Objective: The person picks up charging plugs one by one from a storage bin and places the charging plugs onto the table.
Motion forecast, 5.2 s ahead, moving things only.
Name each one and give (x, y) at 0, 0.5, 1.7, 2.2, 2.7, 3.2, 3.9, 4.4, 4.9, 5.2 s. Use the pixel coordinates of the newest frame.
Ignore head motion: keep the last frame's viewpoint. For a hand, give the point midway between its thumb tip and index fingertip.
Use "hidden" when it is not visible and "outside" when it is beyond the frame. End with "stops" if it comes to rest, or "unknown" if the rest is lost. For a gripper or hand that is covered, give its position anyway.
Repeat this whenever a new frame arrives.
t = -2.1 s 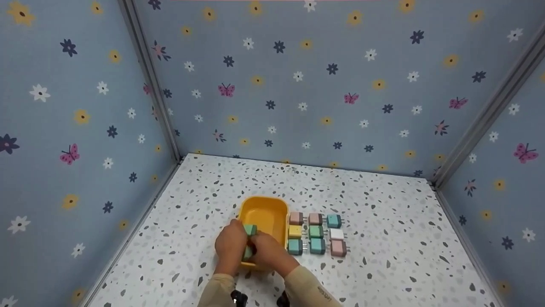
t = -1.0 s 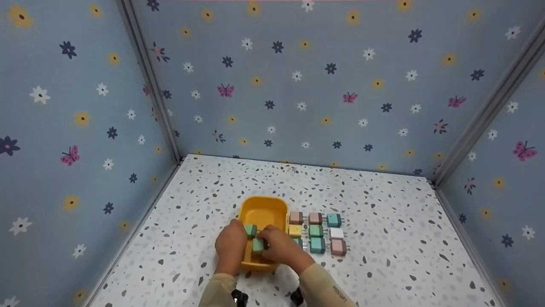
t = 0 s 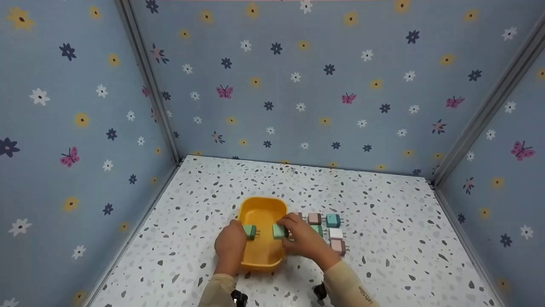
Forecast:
light green charging plug: (279, 231) (297, 227) (329, 222) (342, 224) (348, 229) (351, 231) (352, 234) stops
right hand: (273, 227) (290, 223) (323, 218) (335, 220) (340, 225) (345, 225) (346, 228) (346, 228) (334, 219) (315, 212)

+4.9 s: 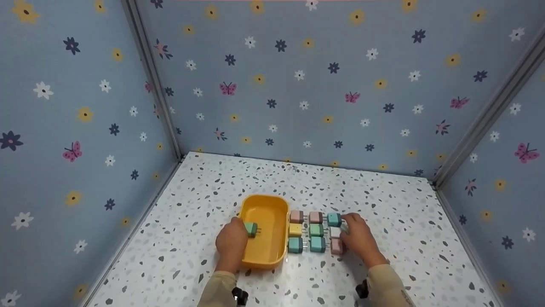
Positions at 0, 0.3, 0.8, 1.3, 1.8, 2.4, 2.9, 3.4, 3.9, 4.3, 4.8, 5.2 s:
light green charging plug: (251, 229) (251, 229) (251, 229) (251, 229) (251, 228) (250, 228) (251, 225) (258, 226) (264, 225) (273, 227) (289, 228) (296, 229)
right hand: (335, 218) (316, 211) (274, 215) (253, 222) (248, 220) (245, 221) (247, 218) (254, 221) (259, 221) (268, 224) (282, 225) (291, 225)

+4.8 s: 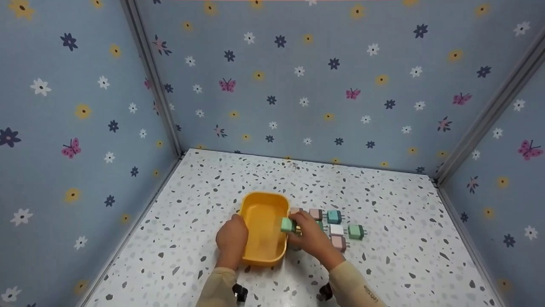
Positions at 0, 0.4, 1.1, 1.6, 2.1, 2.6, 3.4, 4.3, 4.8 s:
light green charging plug: (288, 225) (295, 226) (315, 228) (329, 228) (341, 231) (350, 235) (358, 242) stops
right hand: (281, 222) (290, 222) (309, 223) (323, 224) (336, 227) (345, 231) (354, 237) (353, 240) (351, 241)

